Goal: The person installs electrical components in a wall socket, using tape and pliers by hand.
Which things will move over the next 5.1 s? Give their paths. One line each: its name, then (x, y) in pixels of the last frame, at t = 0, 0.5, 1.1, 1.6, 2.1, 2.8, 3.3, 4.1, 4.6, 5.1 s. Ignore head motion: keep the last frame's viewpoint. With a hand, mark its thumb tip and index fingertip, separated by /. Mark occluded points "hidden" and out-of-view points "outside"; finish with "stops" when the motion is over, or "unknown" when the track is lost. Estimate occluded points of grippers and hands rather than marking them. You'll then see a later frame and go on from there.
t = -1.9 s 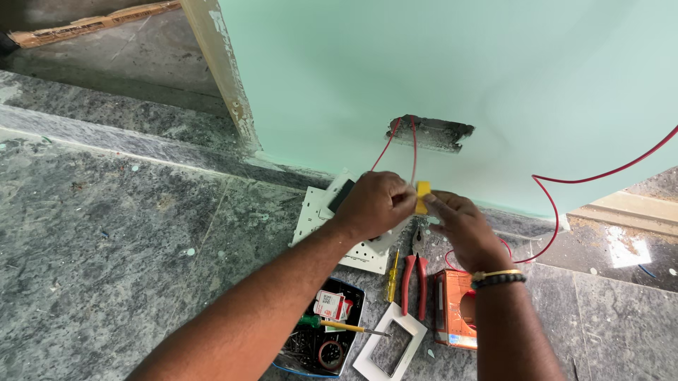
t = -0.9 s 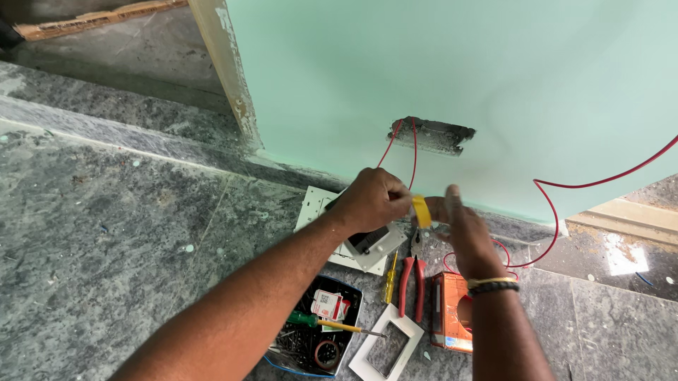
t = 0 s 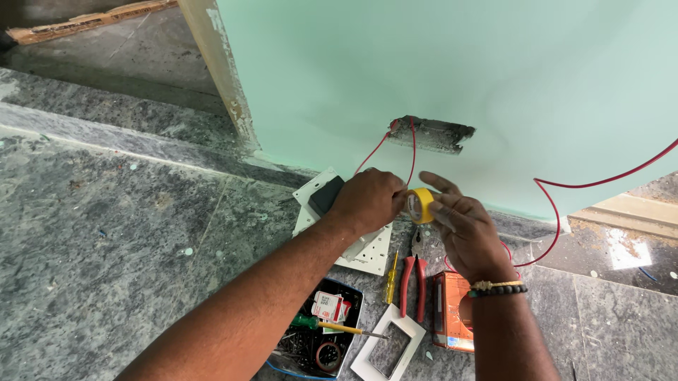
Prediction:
yellow tape roll: (421, 205) (415, 209) (415, 195) (415, 210) (425, 197) (416, 197) (415, 206) (414, 221) (418, 214) (421, 207)
black and white electrical module: (336, 205) (326, 196) (338, 202) (325, 202) (334, 189) (350, 202) (341, 201) (367, 222) (408, 234) (399, 242)
left hand: (407, 199)/(398, 199) (400, 200)/(385, 202) (403, 207)/(395, 207) (400, 200)/(390, 201) (402, 210)/(402, 213) (406, 202)/(404, 205) (381, 209)/(404, 206) (394, 178)/(391, 188) (414, 203)/(414, 213) (410, 206)/(411, 209)
right hand: (435, 203)/(417, 200) (432, 202)/(412, 201) (427, 202)/(412, 200) (426, 208)/(407, 210) (467, 179)/(416, 192) (420, 204)/(412, 206) (412, 195)/(413, 216) (387, 211)/(388, 210) (424, 196)/(418, 198) (426, 189)/(422, 197)

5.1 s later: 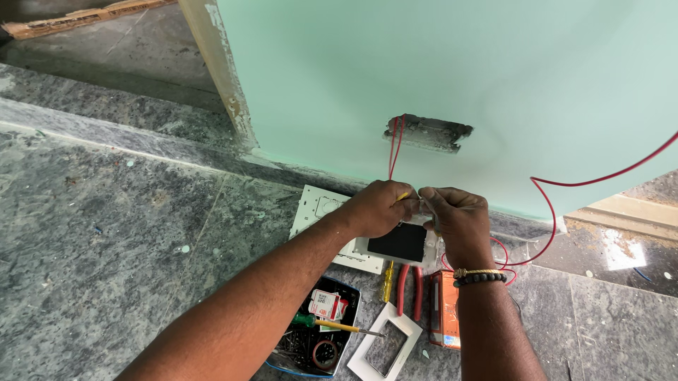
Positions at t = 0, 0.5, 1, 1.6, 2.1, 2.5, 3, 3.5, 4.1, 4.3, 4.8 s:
yellow tape roll: (420, 208) (423, 202) (416, 206) (412, 211) (428, 179) (428, 176) (436, 180) (409, 198) (406, 207) (416, 199) (414, 206)
black and white electrical module: (398, 242) (388, 230) (376, 230) (381, 230) (371, 232) (373, 229) (385, 233) (379, 227) (372, 228) (370, 230) (356, 214)
left hand: (409, 206)/(410, 209) (417, 201)/(403, 198) (403, 200)/(396, 198) (396, 197)/(392, 200) (392, 205)/(394, 197) (397, 218)/(393, 202) (392, 200)/(394, 199) (394, 192)/(403, 171) (395, 193)/(395, 187) (398, 200)/(395, 196) (392, 207)/(395, 205)
right hand: (425, 190)/(421, 197) (411, 210)/(418, 206) (409, 220)/(407, 210) (408, 227)/(403, 221) (417, 202)/(418, 193) (411, 201)/(417, 185) (421, 192)/(425, 186) (410, 206)/(403, 206) (407, 217)/(396, 209) (438, 192)/(413, 183) (447, 181)/(408, 193)

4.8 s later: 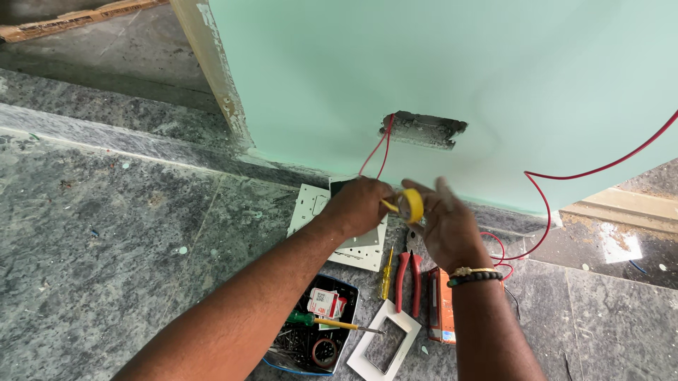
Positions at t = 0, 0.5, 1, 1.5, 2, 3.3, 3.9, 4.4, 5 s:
yellow tape roll: (411, 205) (407, 215) (405, 204) (407, 206) (413, 215) (417, 199) (408, 203) (405, 226) (403, 257)
black and white electrical module: (354, 214) (362, 212) (372, 226) (367, 231) (348, 214) (357, 220) (371, 224) (376, 226) (316, 183)
left hand: (389, 207)/(392, 205) (398, 205)/(388, 207) (394, 213)/(386, 215) (399, 206)/(391, 207) (401, 204)/(397, 198) (394, 212)/(393, 211) (392, 223)/(391, 215) (382, 218)/(388, 211) (372, 201)/(372, 196)
right hand: (444, 180)/(405, 192) (408, 194)/(398, 211) (419, 194)/(402, 211) (409, 208)/(399, 218) (415, 202)/(400, 205) (451, 182)/(421, 184) (401, 213)/(391, 205) (405, 211)/(393, 204) (389, 230)/(400, 237)

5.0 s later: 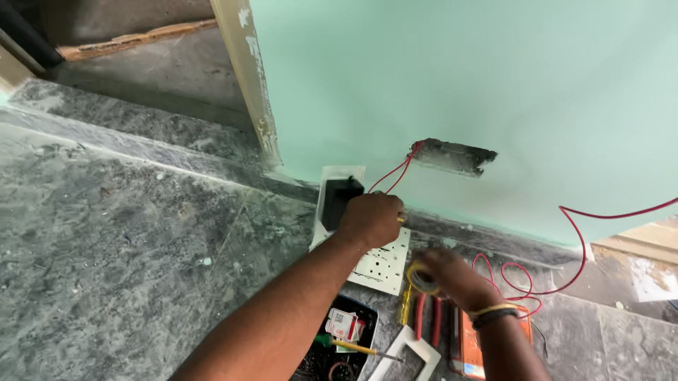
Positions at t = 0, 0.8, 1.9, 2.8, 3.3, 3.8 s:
yellow tape roll: (422, 278) (394, 289) stops
red-handled pliers: (429, 307) (432, 287) (435, 274) (432, 277) (438, 265) (476, 198)
black and white electrical module: (341, 203) (388, 215) stops
pair of short red wires: (396, 173) (397, 180) (397, 180) (397, 180) (397, 180) (408, 194)
left hand: (392, 220)/(393, 215) (478, 166)/(471, 150) (475, 167)/(477, 149) (470, 151)/(471, 145) (478, 143)/(475, 153) (442, 155)/(438, 154)
right hand: (409, 250)/(419, 257) (412, 291)/(415, 288) (422, 300)/(423, 305) (422, 304)/(422, 306) (425, 288)/(424, 286) (462, 223)/(456, 226)

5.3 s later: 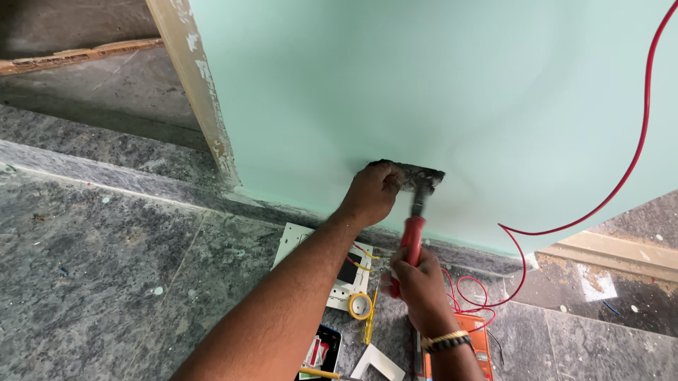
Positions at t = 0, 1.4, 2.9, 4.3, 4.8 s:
red-handled pliers: (412, 234) (404, 264) (418, 253) (399, 285) (411, 279)
pair of short red wires: (358, 224) (352, 245) (360, 203) stops
left hand: (395, 181)/(399, 179) (384, 180)/(384, 180) (433, 196)/(429, 173) (437, 190)/(437, 190) (435, 172)/(429, 184)
right hand: (399, 266)/(398, 264) (409, 294)/(410, 286) (412, 282)/(410, 285) (397, 310)/(392, 308) (405, 305)/(400, 297)

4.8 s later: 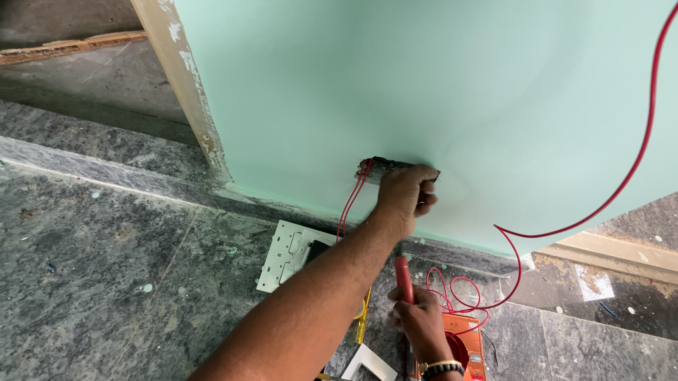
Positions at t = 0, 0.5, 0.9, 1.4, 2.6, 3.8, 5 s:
red-handled pliers: (404, 279) (421, 244) (427, 243) (429, 244) (392, 261) (361, 230) (378, 222)
pair of short red wires: (350, 201) (350, 201) (350, 201) (350, 201) (358, 207) (332, 209) (327, 233)
left hand: (428, 171)/(421, 183) (430, 199)/(422, 211) (432, 198)/(427, 211) (434, 196)/(428, 209) (358, 191)/(350, 204) (336, 176)/(341, 182) (329, 155)/(315, 170)
right hand: (397, 306)/(392, 298) (407, 282)/(406, 246) (416, 279)/(416, 248) (415, 269)/(414, 260) (399, 307)/(381, 266) (337, 263)/(340, 243) (368, 243)/(370, 245)

